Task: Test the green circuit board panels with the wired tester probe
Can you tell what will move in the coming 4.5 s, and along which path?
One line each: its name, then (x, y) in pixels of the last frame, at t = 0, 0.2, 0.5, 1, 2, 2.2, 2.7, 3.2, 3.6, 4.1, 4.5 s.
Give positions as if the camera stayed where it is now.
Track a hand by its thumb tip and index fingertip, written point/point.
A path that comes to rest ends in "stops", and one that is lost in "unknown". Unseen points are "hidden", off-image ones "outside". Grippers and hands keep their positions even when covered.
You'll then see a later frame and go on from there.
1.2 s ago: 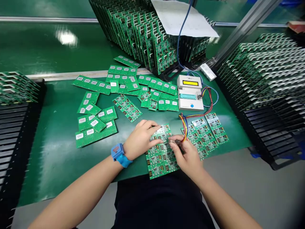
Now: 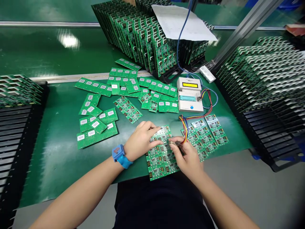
tester probe with colored wires: (177, 144) (177, 144) (177, 144) (177, 144) (177, 137) (174, 134) stops
right hand: (173, 146)/(171, 141) (174, 146)/(171, 141) (173, 146)/(171, 141) (173, 146)/(171, 141) (175, 139)/(174, 134) (172, 134)/(171, 131) (171, 135)/(169, 130) stops

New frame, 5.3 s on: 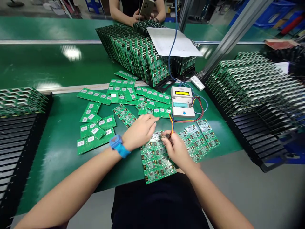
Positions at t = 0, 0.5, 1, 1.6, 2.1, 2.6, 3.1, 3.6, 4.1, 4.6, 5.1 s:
left hand: (157, 124)/(162, 119) (183, 112)/(183, 115) (167, 115)/(171, 114) (155, 140)/(157, 135) (156, 147)/(157, 136) stops

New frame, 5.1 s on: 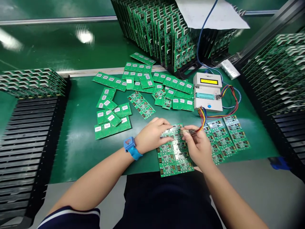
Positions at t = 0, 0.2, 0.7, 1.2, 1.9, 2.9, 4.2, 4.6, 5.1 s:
tester probe with colored wires: (189, 132) (189, 133) (189, 134) (189, 134) (188, 135) (188, 134) (191, 131) (187, 122) (184, 121)
left hand: (173, 141)/(174, 128) (173, 141)/(174, 128) (197, 106)/(208, 106) (201, 105)/(211, 104) (170, 139)/(173, 126) (173, 139)/(174, 126) (173, 141)/(172, 127) stops
right hand: (185, 134)/(184, 128) (184, 135)/(183, 129) (185, 136)/(182, 131) (186, 136)/(182, 131) (184, 136)/(182, 132) (185, 136)/(182, 131) (186, 132)/(184, 126) (183, 123)/(182, 118) (180, 123)/(178, 118)

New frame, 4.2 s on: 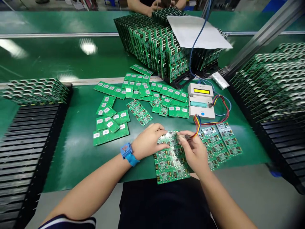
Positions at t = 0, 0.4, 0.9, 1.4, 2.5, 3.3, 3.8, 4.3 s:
tester probe with colored wires: (186, 137) (182, 129) (180, 128) (179, 128) (180, 128) (181, 129) (181, 129) (185, 132)
left hand: (169, 147)/(168, 133) (169, 148)/(168, 133) (169, 147)/(168, 134) (169, 146)/(169, 133) (168, 146)/(169, 133) (160, 153)/(152, 135) (158, 151)/(147, 135) (164, 150)/(156, 137)
right hand: (181, 138)/(179, 133) (178, 130)/(177, 125) (176, 130)/(174, 124) (177, 130)/(174, 126) (177, 130)/(174, 127) (178, 131)/(175, 127) (178, 131)/(175, 127) (181, 134)/(180, 127)

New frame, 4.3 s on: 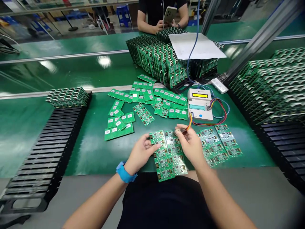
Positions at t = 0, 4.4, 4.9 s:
left hand: (162, 145)/(157, 135) (122, 103)/(124, 91) (117, 94)/(113, 91)

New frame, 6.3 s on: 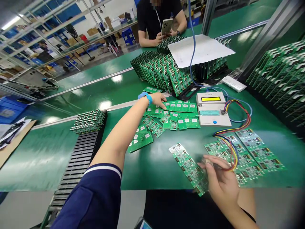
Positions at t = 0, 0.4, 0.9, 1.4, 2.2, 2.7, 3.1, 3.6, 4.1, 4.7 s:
tester probe with colored wires: (210, 165) (210, 165) (214, 163) (203, 165) (183, 142) stops
green circuit board panel with white labels: (189, 169) (189, 169) (189, 169) (181, 175) (184, 170) (184, 170) (183, 171) (184, 169) (184, 170) (185, 173)
green circuit board panel with white labels: (175, 106) (169, 107) (168, 139) (184, 175) (184, 175) hidden hidden hidden hidden hidden
left hand: (165, 109)/(166, 102) (159, 107)/(160, 107) (144, 135)/(150, 133) (169, 173)/(172, 162) (176, 165)/(173, 146) (176, 164)/(173, 146) (176, 161)/(174, 146) (176, 162)/(174, 146) (177, 163)/(174, 146) (181, 179)/(183, 161)
right hand: (207, 165)/(207, 160) (205, 166)/(206, 160) (211, 164)/(212, 158) (199, 167)/(197, 160) (179, 143)/(178, 137) (178, 144)/(176, 138) stops

